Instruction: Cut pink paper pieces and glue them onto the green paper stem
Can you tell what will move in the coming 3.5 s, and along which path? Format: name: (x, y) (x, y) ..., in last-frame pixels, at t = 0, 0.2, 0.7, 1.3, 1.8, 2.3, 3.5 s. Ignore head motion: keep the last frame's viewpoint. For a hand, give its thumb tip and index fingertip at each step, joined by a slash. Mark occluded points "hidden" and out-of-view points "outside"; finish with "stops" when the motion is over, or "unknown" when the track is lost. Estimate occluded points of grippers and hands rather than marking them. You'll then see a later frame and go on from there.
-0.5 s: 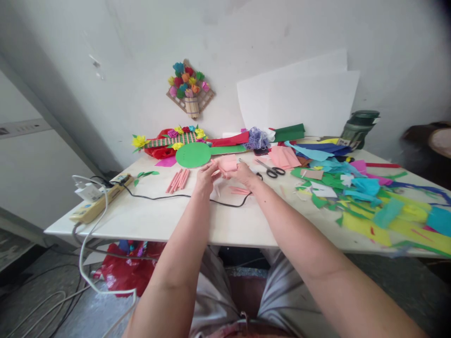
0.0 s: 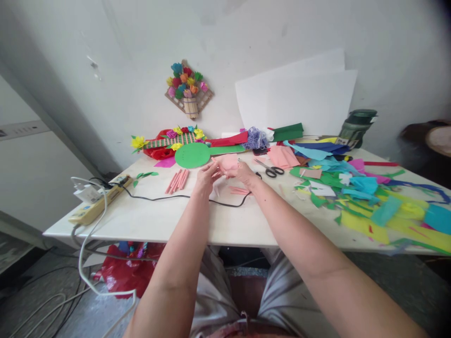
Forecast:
right hand: (224, 173)/(223, 174) (224, 173)/(223, 174) (222, 169)/(226, 175) (223, 174)/(224, 174) (224, 171)/(224, 173) (224, 170)/(228, 174) (269, 168)/(272, 164)

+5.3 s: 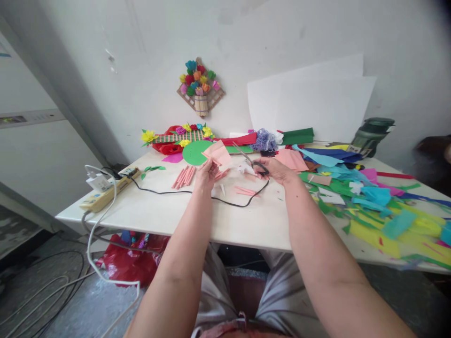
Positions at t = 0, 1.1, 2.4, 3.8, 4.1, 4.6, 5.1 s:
black-handled scissors: (252, 162) (243, 172) stops
right hand: (252, 168)/(252, 169) (241, 178)/(242, 177) (237, 178)/(237, 177) stops

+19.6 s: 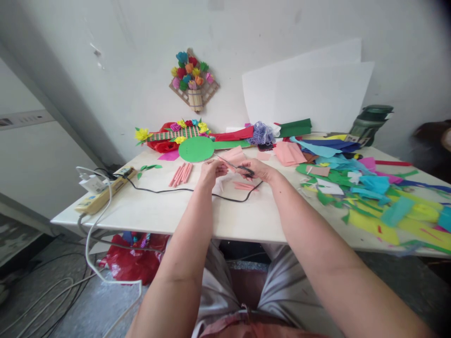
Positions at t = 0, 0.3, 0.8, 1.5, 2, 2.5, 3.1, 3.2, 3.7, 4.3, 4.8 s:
pink paper piece: (234, 157) (234, 157) (234, 158) (233, 161) (232, 162) (232, 164) (231, 166) stops

